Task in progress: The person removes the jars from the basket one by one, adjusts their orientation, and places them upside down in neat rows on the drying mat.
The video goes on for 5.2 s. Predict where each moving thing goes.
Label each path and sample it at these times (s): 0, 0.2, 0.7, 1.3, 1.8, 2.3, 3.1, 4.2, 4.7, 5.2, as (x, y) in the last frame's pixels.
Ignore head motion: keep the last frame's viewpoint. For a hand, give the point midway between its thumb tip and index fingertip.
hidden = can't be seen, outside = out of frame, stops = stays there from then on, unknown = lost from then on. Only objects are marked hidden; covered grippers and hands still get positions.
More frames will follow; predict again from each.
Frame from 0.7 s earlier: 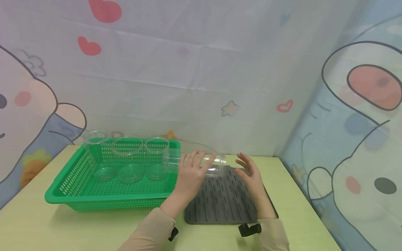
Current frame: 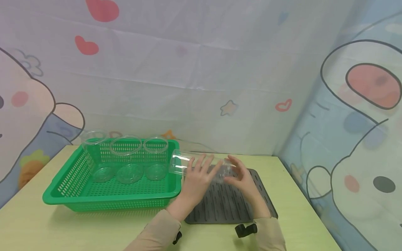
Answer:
tall clear plastic jar: (202, 167) (202, 167) (205, 166) (214, 158) (216, 152) (210, 150) (207, 152) (200, 154) stops
left hand: (212, 164) (212, 165) (214, 165) (196, 144) (182, 142) (195, 145) (198, 146) (195, 148) (195, 151) (196, 153)
right hand: (223, 164) (222, 165) (224, 164) (232, 161) (234, 158) (228, 158) (226, 160) (239, 165) (256, 169) (260, 175)

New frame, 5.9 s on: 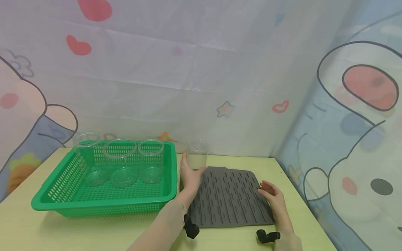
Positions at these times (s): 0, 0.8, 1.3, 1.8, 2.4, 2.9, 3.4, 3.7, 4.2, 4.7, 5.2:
left hand: (195, 155) (194, 154) (201, 151) (176, 147) (122, 131) (91, 130) (83, 138) (86, 142) (93, 145) (96, 146) (91, 142)

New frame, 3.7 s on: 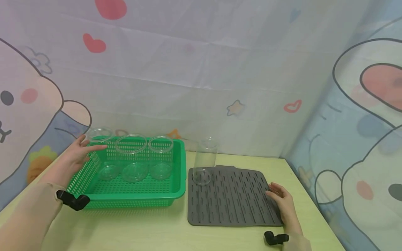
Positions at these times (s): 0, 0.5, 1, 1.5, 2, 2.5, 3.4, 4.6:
tall clear plastic jar: (105, 154) (105, 154) (105, 153) (99, 152) (87, 138) (97, 127) (140, 137) (188, 165)
left hand: (99, 138) (105, 141) (108, 142) (104, 137) (92, 126) (105, 119) (156, 132) (204, 160)
right hand: (263, 182) (263, 183) (264, 183) (264, 183) (264, 183) (263, 181) (246, 162) (220, 163)

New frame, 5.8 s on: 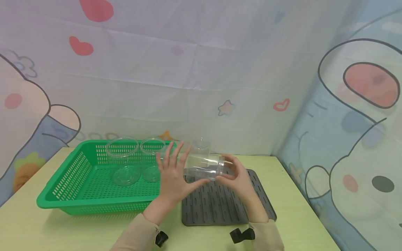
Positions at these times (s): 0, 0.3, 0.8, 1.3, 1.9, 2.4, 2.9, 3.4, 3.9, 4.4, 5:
tall clear plastic jar: (193, 165) (201, 162) (203, 155) (201, 155) (195, 158) (198, 158) (204, 157) (212, 151) (224, 152) (227, 156) (227, 158)
left hand: (199, 161) (179, 149) (165, 145) (178, 152) (188, 153) (189, 153) (194, 152) (207, 149) (220, 151) (222, 152) (224, 155)
right hand: (217, 163) (221, 161) (227, 158) (225, 159) (221, 160) (222, 160) (227, 160) (242, 162) (252, 169) (257, 175) (257, 179)

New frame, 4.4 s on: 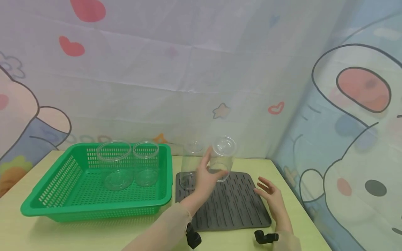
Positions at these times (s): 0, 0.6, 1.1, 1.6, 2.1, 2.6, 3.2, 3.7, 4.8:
left hand: (217, 155) (219, 158) (218, 158) (218, 160) (218, 159) (217, 162) (220, 170) (193, 166) (107, 138)

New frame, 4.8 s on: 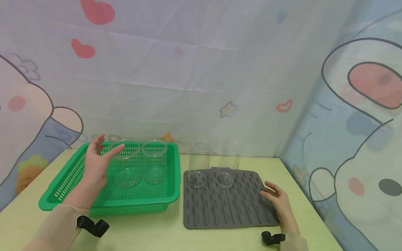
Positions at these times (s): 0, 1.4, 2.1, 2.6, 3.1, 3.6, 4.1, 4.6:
wide clear plastic jar: (126, 163) (126, 163) (126, 163) (121, 159) (117, 151) (118, 143) (122, 140) (150, 145)
left hand: (117, 137) (124, 151) (124, 149) (119, 142) (114, 136) (117, 131) (125, 135) (152, 146)
right hand: (258, 182) (258, 182) (259, 183) (259, 183) (259, 181) (257, 174) (252, 163) (239, 159)

